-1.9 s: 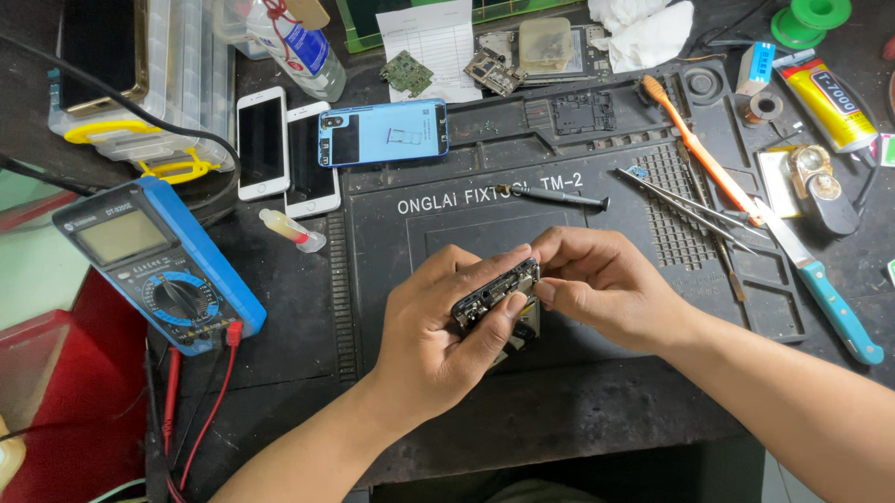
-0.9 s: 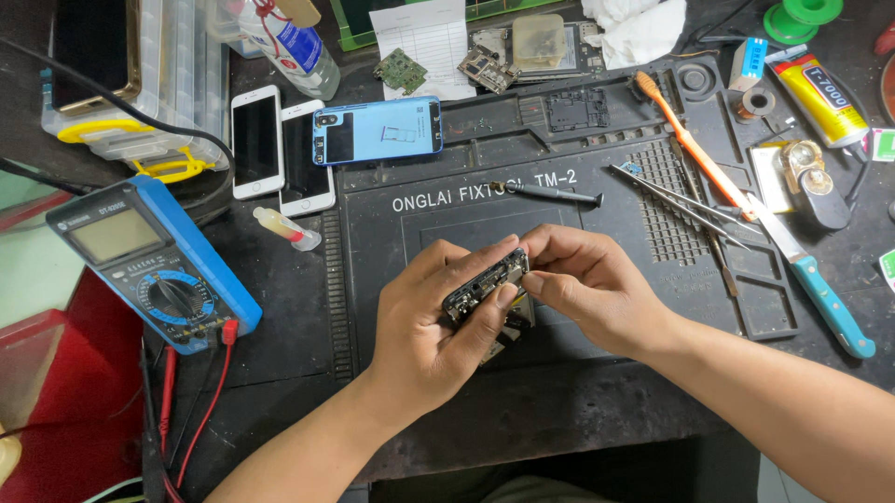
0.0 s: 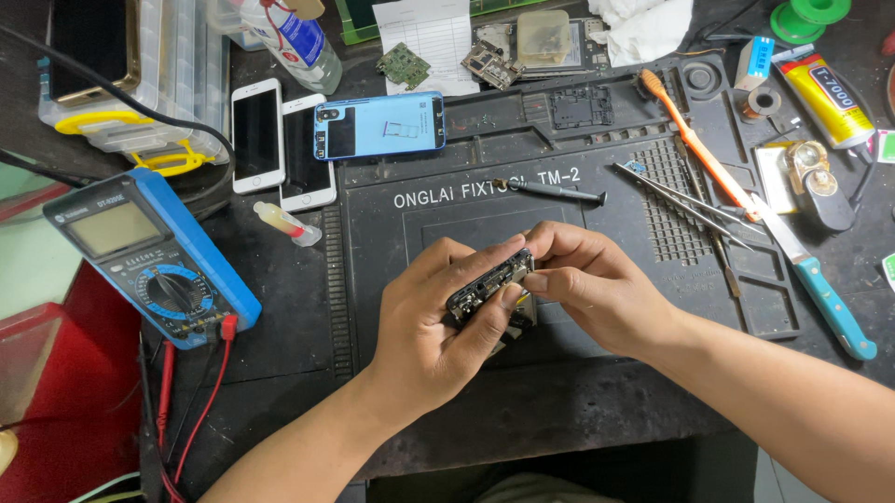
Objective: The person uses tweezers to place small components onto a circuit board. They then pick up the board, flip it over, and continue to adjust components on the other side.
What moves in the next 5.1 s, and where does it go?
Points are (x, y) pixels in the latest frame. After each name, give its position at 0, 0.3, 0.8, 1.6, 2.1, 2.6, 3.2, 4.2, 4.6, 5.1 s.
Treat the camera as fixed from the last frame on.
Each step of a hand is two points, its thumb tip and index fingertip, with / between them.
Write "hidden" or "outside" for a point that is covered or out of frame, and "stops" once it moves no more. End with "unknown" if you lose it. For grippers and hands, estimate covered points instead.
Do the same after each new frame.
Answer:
opened smartphone with exposed circuit board and battery: (499, 299) (498, 297) (496, 281) (509, 289) (512, 291) (511, 292) (512, 291) (511, 288) (512, 284) (519, 268)
left hand: (512, 294)/(516, 244) (512, 292)/(516, 244) (497, 275)/(492, 223) (489, 271)/(502, 245) (495, 275)/(506, 251) (493, 278)/(509, 256) (489, 283)/(505, 263) (492, 267)/(510, 250) (490, 269)/(508, 254) (492, 259)/(494, 219)
right hand: (530, 279)/(529, 273) (533, 278)/(528, 272) (522, 264)/(502, 245) (508, 275)/(516, 268) (512, 282)/(519, 273) (513, 286)/(521, 278) (512, 287)/(521, 280) (513, 274)/(518, 266) (511, 277)/(520, 270) (534, 245)/(537, 238)

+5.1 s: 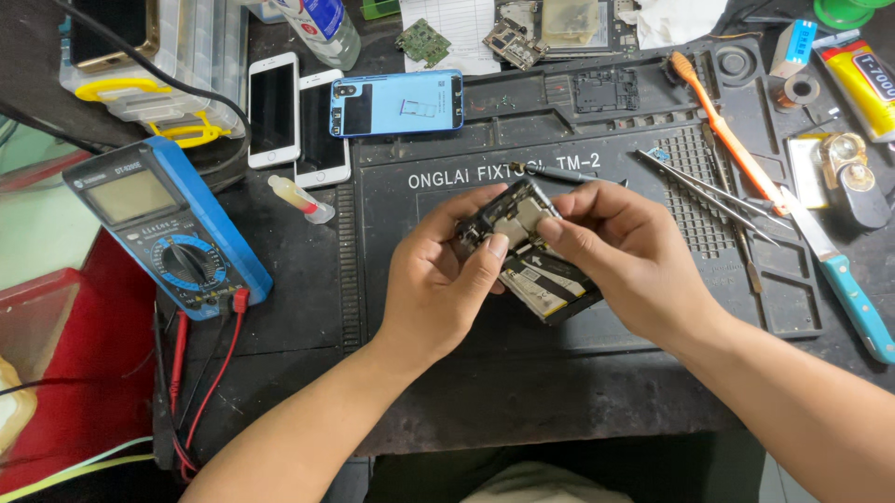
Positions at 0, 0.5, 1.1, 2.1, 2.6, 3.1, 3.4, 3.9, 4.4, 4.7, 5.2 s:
opened smartphone with exposed circuit board and battery: (531, 253) (517, 273) (516, 275) (519, 272) (521, 262) (526, 245) (525, 246) (521, 246) (520, 249) (519, 249) (497, 220)
left hand: (504, 241)/(508, 201) (502, 243)/(507, 239) (508, 252)/(516, 233) (478, 232)/(513, 207) (483, 234)/(519, 219) (509, 252)/(524, 233) (507, 251)/(522, 241) (500, 243)/(504, 258) (499, 242)/(495, 264) (499, 241)/(506, 257) (475, 215)/(485, 209)
right hand: (548, 230)/(551, 224) (560, 213)/(548, 231) (553, 218)/(549, 232) (542, 237)/(570, 237) (548, 221)/(575, 226) (559, 217)/(586, 218) (560, 222)/(589, 218) (552, 229)/(583, 226) (548, 233)/(588, 230) (548, 225)/(583, 227) (557, 235)/(540, 158)

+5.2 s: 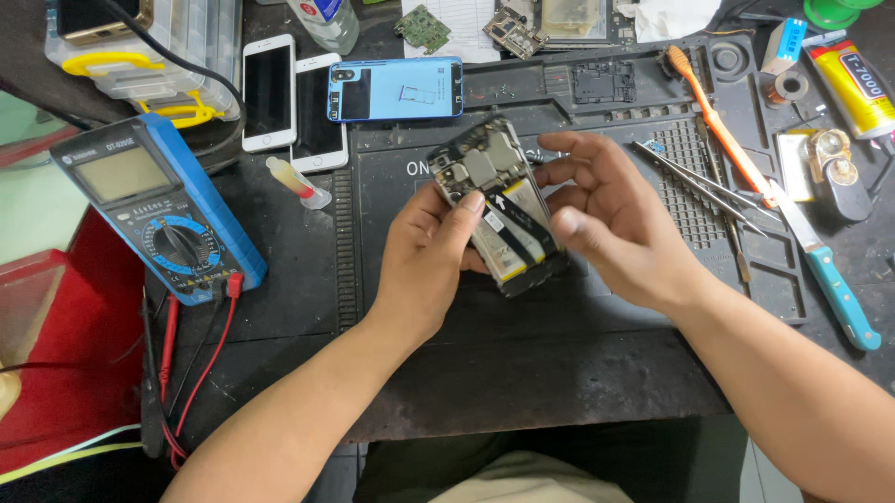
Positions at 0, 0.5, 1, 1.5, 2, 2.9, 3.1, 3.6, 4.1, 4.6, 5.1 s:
left hand: (476, 201)/(486, 195) (458, 198)/(462, 162) (460, 192)/(475, 204) (465, 199)/(481, 197) (466, 201)/(481, 202) (467, 201)/(475, 212) (465, 201)/(477, 204) (458, 201)/(479, 176) (481, 219)/(483, 185) (486, 220)/(482, 204) (478, 215)/(477, 205)
right hand: (560, 220)/(541, 145) (525, 253)/(535, 149) (535, 233)/(494, 210) (531, 235)/(492, 215) (523, 244)/(490, 213) (514, 261)/(485, 219) (510, 271)/(487, 216) (522, 268)/(549, 159) (526, 258)/(543, 171) (524, 256)/(544, 180) (523, 257)/(541, 182)

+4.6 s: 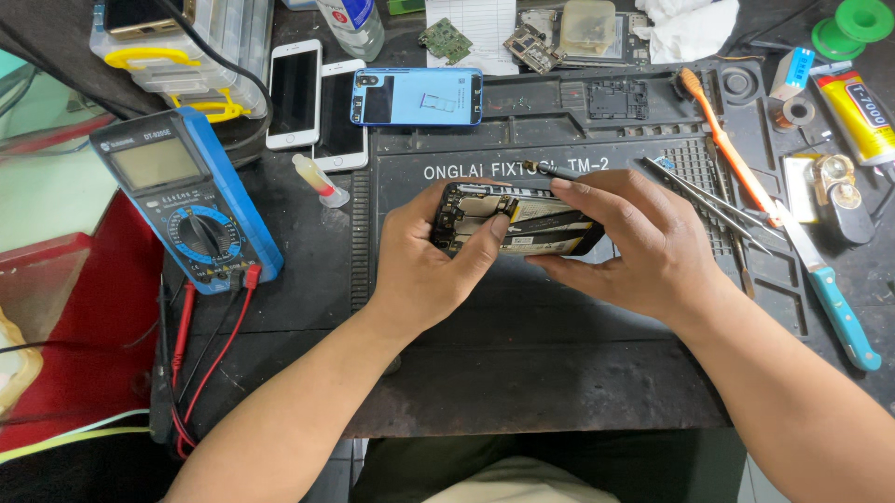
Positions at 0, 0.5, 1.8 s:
opened smartphone with exposed circuit board and battery: (517, 221) (516, 218) (539, 235)
left hand: (503, 223)/(499, 208) (495, 218)/(493, 209) (505, 203)/(504, 187)
right hand: (536, 261)/(560, 188) (534, 262)/(557, 190) (559, 224)/(559, 205)

